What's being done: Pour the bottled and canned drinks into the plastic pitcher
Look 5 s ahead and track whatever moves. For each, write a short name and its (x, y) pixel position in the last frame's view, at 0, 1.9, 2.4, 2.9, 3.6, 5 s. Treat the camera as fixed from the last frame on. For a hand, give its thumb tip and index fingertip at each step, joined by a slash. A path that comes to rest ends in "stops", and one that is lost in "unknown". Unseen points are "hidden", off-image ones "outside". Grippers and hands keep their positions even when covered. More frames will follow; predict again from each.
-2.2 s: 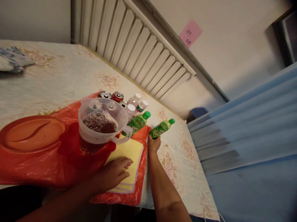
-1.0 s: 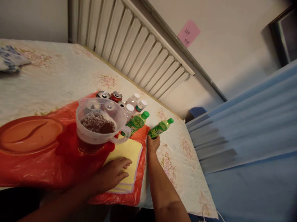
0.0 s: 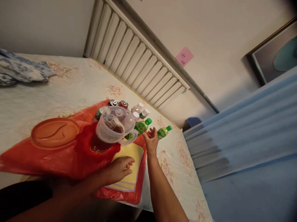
green plastic tea bottle: (140, 128) (134, 171) (133, 172) (133, 171) (130, 168) (119, 138)
green bottle cap: (148, 121) (152, 149) hidden hidden hidden (123, 164)
clear plastic pitcher: (112, 128) (112, 128) (112, 128) (112, 128) (112, 129) (160, 145)
left hand: (129, 171)/(135, 164) (124, 189)/(135, 169) (121, 191)/(132, 169) (119, 192)/(132, 168) (116, 190)/(127, 168) (111, 152)/(116, 136)
right hand: (144, 132)/(153, 127) (149, 151)/(149, 147) (128, 158)/(127, 155) (134, 152)/(135, 147) (135, 130)/(132, 141) (189, 137)/(193, 149)

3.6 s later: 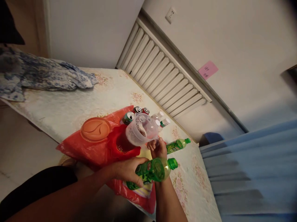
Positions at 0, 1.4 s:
green plastic tea bottle: (151, 171) (141, 141)
clear plastic pitcher: (138, 132) (183, 155)
left hand: (141, 189)/(149, 171) (137, 153)/(141, 139)
right hand: (160, 137)/(155, 147) (217, 154)/(221, 167)

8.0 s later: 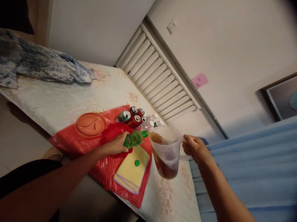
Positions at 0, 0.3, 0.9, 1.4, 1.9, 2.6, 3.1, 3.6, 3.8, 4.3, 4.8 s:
green plastic tea bottle: (133, 140) (133, 140) (133, 139) (133, 132) (122, 114) (116, 113) (116, 138) (142, 187) (150, 204) (160, 202) (172, 182)
clear plastic pitcher: (166, 153) (166, 153) (165, 153) (161, 146) (141, 131) (133, 131) (136, 128) (133, 130) stops
left hand: (127, 149)/(130, 139) (127, 150)/(130, 139) (127, 149)/(130, 140) (129, 142)/(130, 131) (124, 124)/(118, 113) (119, 123)/(113, 113) (120, 148)/(115, 132) (143, 199)/(143, 174) (149, 216)/(151, 187) (153, 206)/(153, 190) (139, 169)/(140, 161)
right hand: (183, 134)/(191, 146) (183, 134)/(190, 146) (184, 136)/(189, 149) (187, 141)/(189, 153) (166, 134)/(165, 143) (153, 136)/(150, 144) (154, 136)/(148, 141) (147, 203)/(147, 178) (156, 221)/(152, 194) (163, 215)/(163, 192) (171, 187)/(173, 181)

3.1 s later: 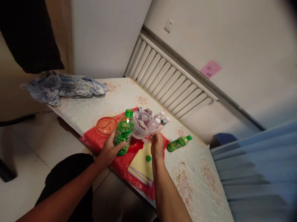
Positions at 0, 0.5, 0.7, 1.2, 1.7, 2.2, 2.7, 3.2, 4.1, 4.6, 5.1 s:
green plastic tea bottle: (123, 134) (147, 174) (157, 190) (170, 192) (185, 177) (190, 162) (187, 152) (184, 151) (183, 150) stops
left hand: (126, 141)/(123, 129) (148, 184)/(150, 165) (156, 200)/(159, 177) (163, 194)/(163, 182) (150, 163)/(151, 156) stops
right hand: (158, 131)/(154, 136) (152, 188)/(152, 168) (161, 204)/(159, 182) (172, 203)/(172, 184) (184, 181)/(186, 176) (188, 163)/(191, 161) (185, 153)/(188, 152) (180, 156)/(184, 154) (177, 156)/(180, 154) stops

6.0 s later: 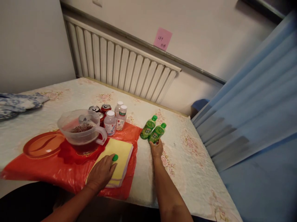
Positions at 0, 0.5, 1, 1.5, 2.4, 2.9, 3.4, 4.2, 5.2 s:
left hand: (115, 163)/(115, 156) (115, 162)/(115, 156) (115, 162)/(115, 156) (115, 162)/(116, 155) (115, 163)/(115, 156) (114, 163)/(115, 156) (114, 163)/(115, 156) (149, 195)/(156, 184) (152, 200)/(157, 199)
right hand: (151, 141)/(156, 138) (152, 141)/(156, 138) (151, 141)/(156, 138) (152, 141)/(156, 138) (152, 141)/(156, 138) (152, 142)/(160, 137) (153, 149)/(158, 145) (154, 159)/(154, 153) (154, 159)/(154, 153)

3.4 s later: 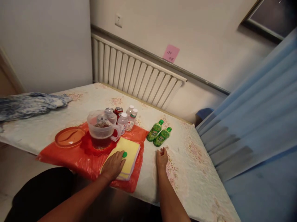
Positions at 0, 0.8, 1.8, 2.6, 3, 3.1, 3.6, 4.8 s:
left hand: (124, 158)/(125, 152) (154, 190)/(161, 182) (157, 195)/(161, 194) (156, 199)/(160, 197) (154, 196)/(158, 193) (154, 197)/(159, 194) (154, 199)/(158, 198) (153, 199)/(158, 196)
right hand: (159, 151)/(163, 148) (159, 160)/(159, 155) stops

